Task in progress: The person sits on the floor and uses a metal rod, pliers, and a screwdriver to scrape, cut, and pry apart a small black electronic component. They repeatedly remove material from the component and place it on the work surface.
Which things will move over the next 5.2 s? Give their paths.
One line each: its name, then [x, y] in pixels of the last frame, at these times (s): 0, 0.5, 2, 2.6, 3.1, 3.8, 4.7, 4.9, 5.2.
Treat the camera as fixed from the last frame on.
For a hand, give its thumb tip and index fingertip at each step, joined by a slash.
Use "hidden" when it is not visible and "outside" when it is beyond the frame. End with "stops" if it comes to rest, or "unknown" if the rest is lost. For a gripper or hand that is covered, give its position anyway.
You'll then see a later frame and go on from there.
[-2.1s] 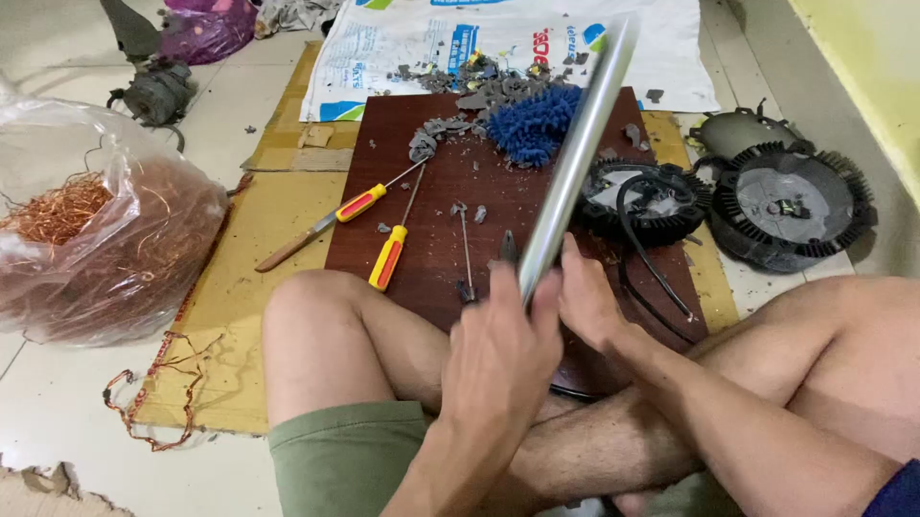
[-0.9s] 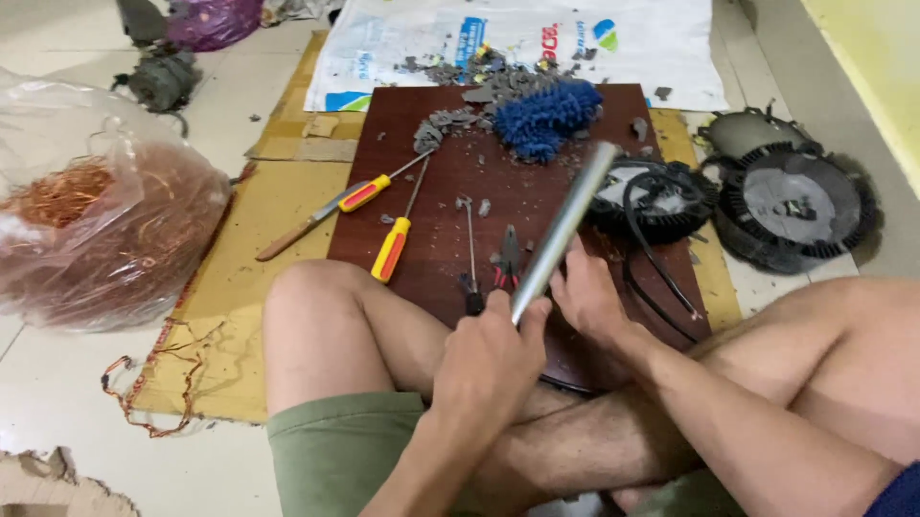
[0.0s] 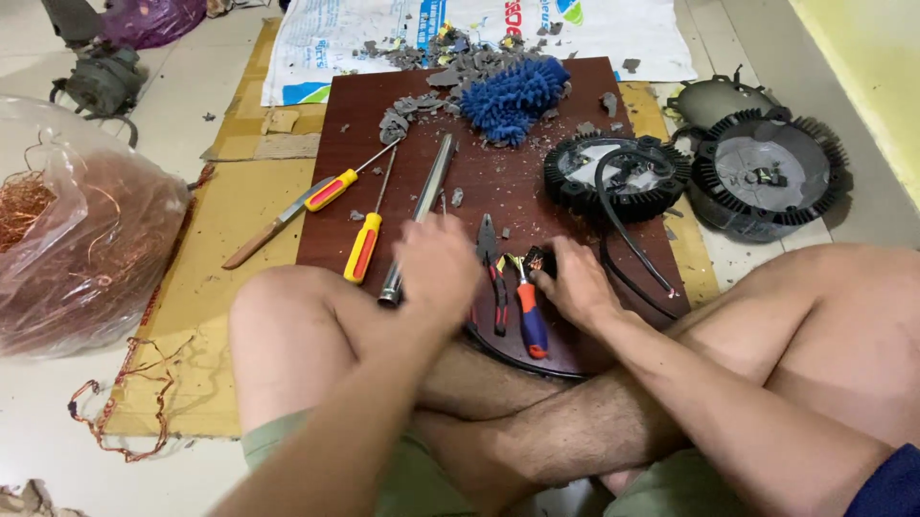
silver metal rod: [420, 218] [420, 218] [432, 208] [425, 215] [457, 243] [543, 239] [564, 217] [544, 245] [528, 187]
blue and orange screwdriver: [530, 316] [519, 305] [560, 240] [564, 244] [547, 248] [553, 256] [546, 261] stops
small black component with copper coil: [536, 263] [549, 278] [539, 283] [536, 284] [536, 287] [542, 298] hidden hidden hidden
piece of yellow tape: [517, 264] [529, 275] [535, 294] [532, 295] [536, 297] [540, 307] hidden hidden hidden
left hand: [458, 249]/[445, 230] [525, 316]/[513, 314] [435, 242]/[421, 246] [425, 253]/[409, 255] [470, 275]/[471, 284] [518, 290]/[488, 313] [546, 282]/[512, 304] [525, 301]/[495, 320] [513, 252]/[487, 270]

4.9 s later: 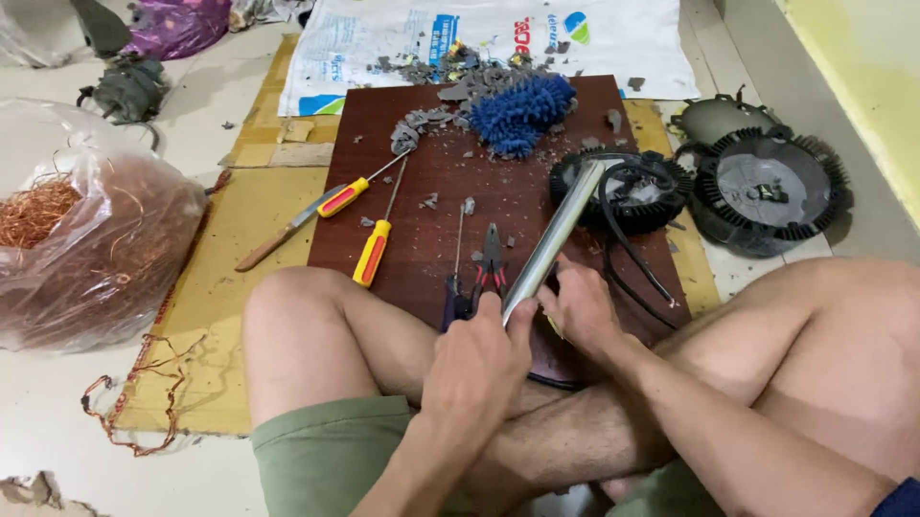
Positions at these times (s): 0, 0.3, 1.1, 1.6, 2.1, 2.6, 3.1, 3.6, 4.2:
silver metal rod: [546, 251] [532, 196] [440, 216] [443, 229] stops
blue and orange screwdriver: [546, 271] [544, 272] [574, 250] [605, 258] [621, 272] [583, 279] stops
small black component with copper coil: hidden hidden [546, 291] [548, 291] [556, 294] [542, 323] [537, 320] stops
piece of yellow tape: hidden hidden [549, 308] [553, 317] [547, 326] [541, 335] [534, 345] [531, 340] [525, 340]
left hand: [527, 305]/[498, 324] [516, 258]/[491, 276] [424, 248]/[419, 237] [552, 295]/[534, 291] [543, 289]/[537, 288] [537, 316]/[535, 304] [528, 313]/[529, 294] [507, 299]/[510, 289] [525, 309]/[521, 298]
right hand: [539, 286]/[549, 276] [531, 284]/[549, 277] [551, 265]/[557, 266] [572, 266]/[581, 275] [593, 290]/[604, 297] [557, 290]/[559, 292] [538, 292]/[533, 302] [537, 292]/[532, 292] [538, 290]/[530, 287]

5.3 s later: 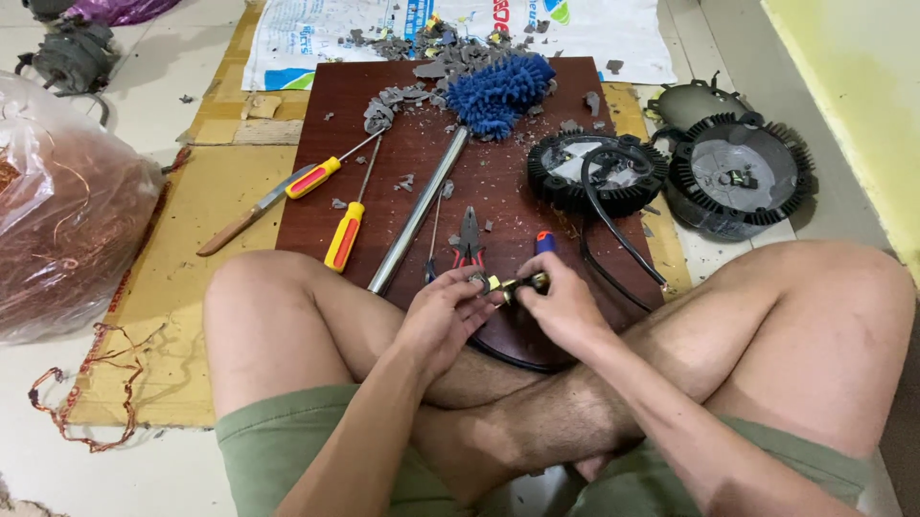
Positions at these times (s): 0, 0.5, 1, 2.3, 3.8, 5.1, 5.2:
small black component with copper coil: [510, 289] [502, 302] [507, 307] [513, 306] [528, 300] [481, 275] [483, 279]
piece of yellow tape: [496, 284] [499, 292] [501, 300] hidden [533, 289] [541, 235] [542, 200]
left hand: [483, 283]/[483, 269] [496, 281]/[495, 277] [502, 302]/[496, 278] [509, 295]/[503, 293] [544, 317]/[520, 303] [471, 256]/[489, 284] [475, 259]/[494, 287]
right hand: [522, 293]/[518, 275] [503, 295]/[498, 291] [510, 294]/[501, 294] [514, 293]/[504, 291] [540, 283]/[538, 292] [553, 231]/[547, 228] [531, 230]/[548, 225]

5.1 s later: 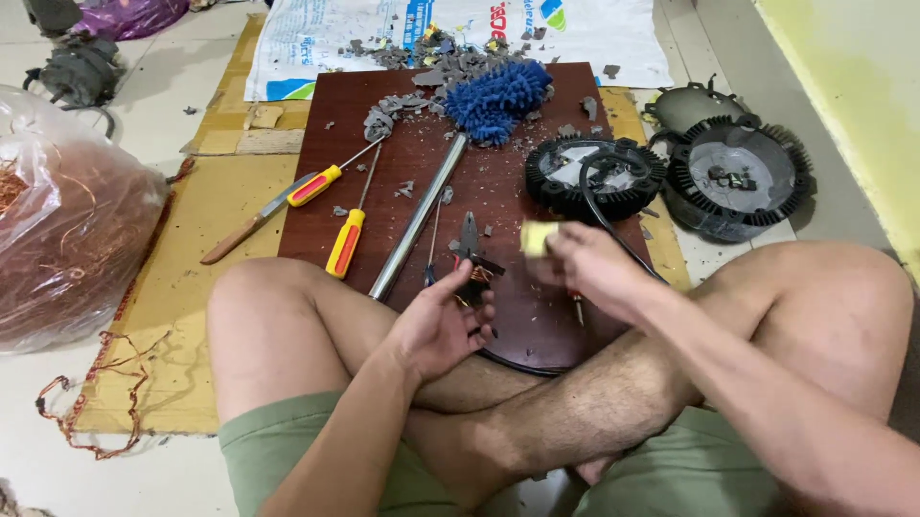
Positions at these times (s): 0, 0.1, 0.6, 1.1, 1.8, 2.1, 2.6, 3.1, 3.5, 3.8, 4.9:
blue and orange screwdriver: [574, 287] [574, 287] [574, 287] [574, 287] [574, 287] [574, 287] [574, 287] [555, 263] [556, 235] [564, 221] [513, 236]
small black component with copper coil: [477, 279] [479, 282] [510, 296] [516, 298] [508, 304] [508, 305] [514, 305] [509, 287] [511, 287] [512, 279] [508, 290]
piece of yellow tape: [538, 238] [538, 203] [502, 208] stops
left hand: [466, 260]/[486, 287] [471, 263]/[490, 291] [504, 288]/[505, 300] [508, 293]/[510, 316] [492, 300]/[491, 310] [493, 304]/[491, 304] [497, 302]/[489, 297] [496, 303]/[484, 297] [487, 307]/[473, 298] [497, 310]/[473, 289] [515, 328]/[516, 306]
right hand: [548, 234]/[542, 231] [525, 233]/[543, 228] [519, 277]/[511, 288] [516, 277]/[518, 293] [519, 300]/[514, 289] [519, 300]/[512, 289] [524, 304]/[515, 287] [561, 276]/[589, 263] [557, 260]/[576, 266] [533, 250]/[540, 248] [524, 252]/[537, 247]

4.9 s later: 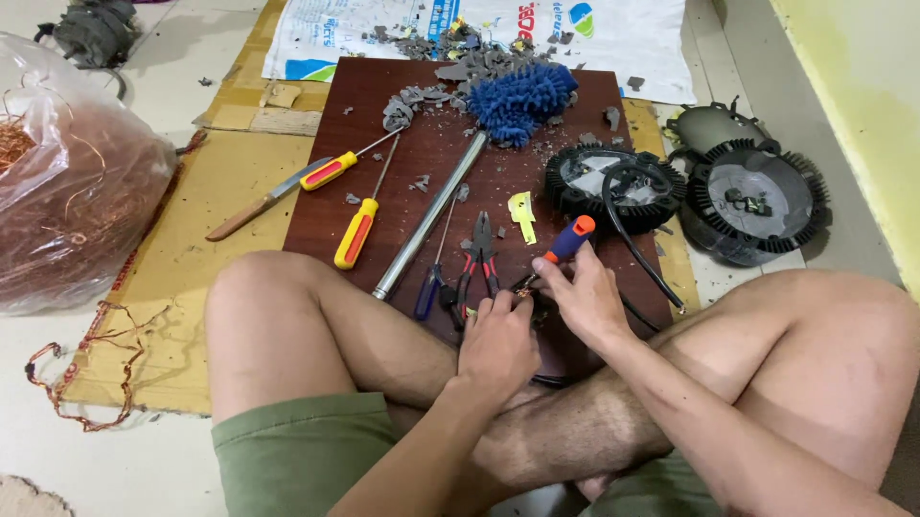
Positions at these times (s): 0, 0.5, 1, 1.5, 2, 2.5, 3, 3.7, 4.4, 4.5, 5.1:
silver metal rod: [430, 214] [430, 214] [430, 214] [441, 208] [490, 188] [551, 222] [572, 167] [571, 138] [521, 219] [484, 214] [420, 252]
blue and orange screwdriver: [562, 248] [551, 257] [546, 263] [540, 265] [543, 263] [547, 262] [546, 262] [542, 261] [554, 252] [591, 243] [596, 248]
left hand: [527, 337]/[529, 314] [530, 344]/[529, 314] [532, 346]/[530, 317] [434, 253]/[402, 234] [490, 221]/[470, 252] [529, 291]/[493, 322] [538, 270]/[499, 304] [538, 259]/[495, 288] [506, 292]/[487, 338] [476, 275]/[460, 307] [430, 254]/[432, 281]
right hand: [545, 261]/[557, 256] [538, 280]/[550, 260] [531, 283]/[535, 275] [525, 285]/[533, 276] [526, 284]/[533, 274] [522, 284]/[540, 281] [521, 278]/[531, 278] [518, 277]/[537, 280] [534, 274]/[538, 272] [547, 257]/[549, 257] [567, 262]/[575, 261]

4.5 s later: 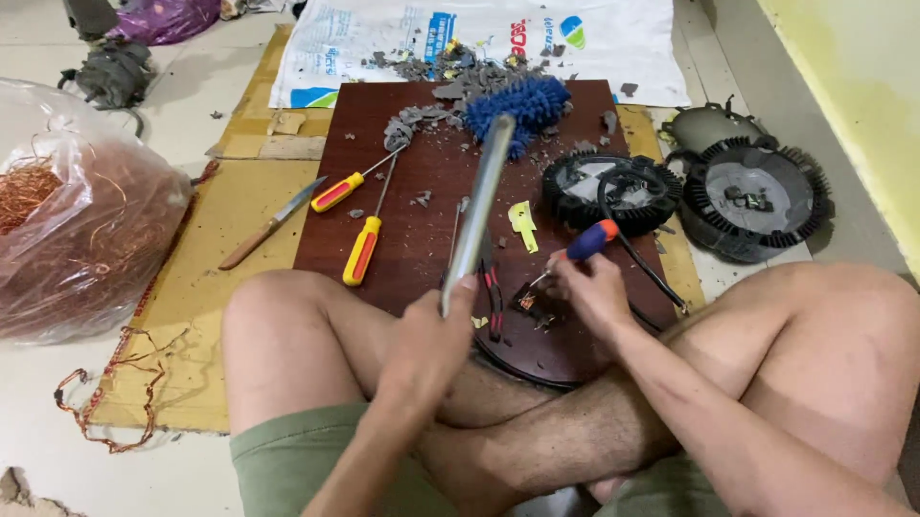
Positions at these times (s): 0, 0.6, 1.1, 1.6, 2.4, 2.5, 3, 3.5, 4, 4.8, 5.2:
silver metal rod: [474, 225] [419, 266] [435, 219] [435, 219] [435, 219] [435, 219] [435, 219] [435, 219] [435, 219] [434, 222] [442, 227]
blue and orange screwdriver: [582, 247] [588, 252] [589, 251] [629, 249] [612, 252] [617, 251] [594, 254] [567, 259] [567, 259] [557, 267] [560, 269]
left hand: [469, 284]/[457, 316] [428, 267]/[432, 293] [459, 249]/[444, 229] [532, 313]/[528, 286] [548, 306]/[516, 300] [535, 299]/[515, 296] [521, 311]/[519, 305] [521, 317]/[521, 310] [523, 314]/[529, 308] [433, 256]/[413, 248] [439, 263]/[431, 262]
right hand: [542, 264]/[545, 264] [561, 267]/[570, 266] [567, 263]/[575, 265] [597, 254]/[601, 264] [581, 260]/[586, 268] [580, 261]/[586, 269] [565, 266]/[572, 274] [550, 280]/[558, 279] [555, 283]/[561, 283] [546, 294]/[557, 271] [547, 293]/[554, 272]

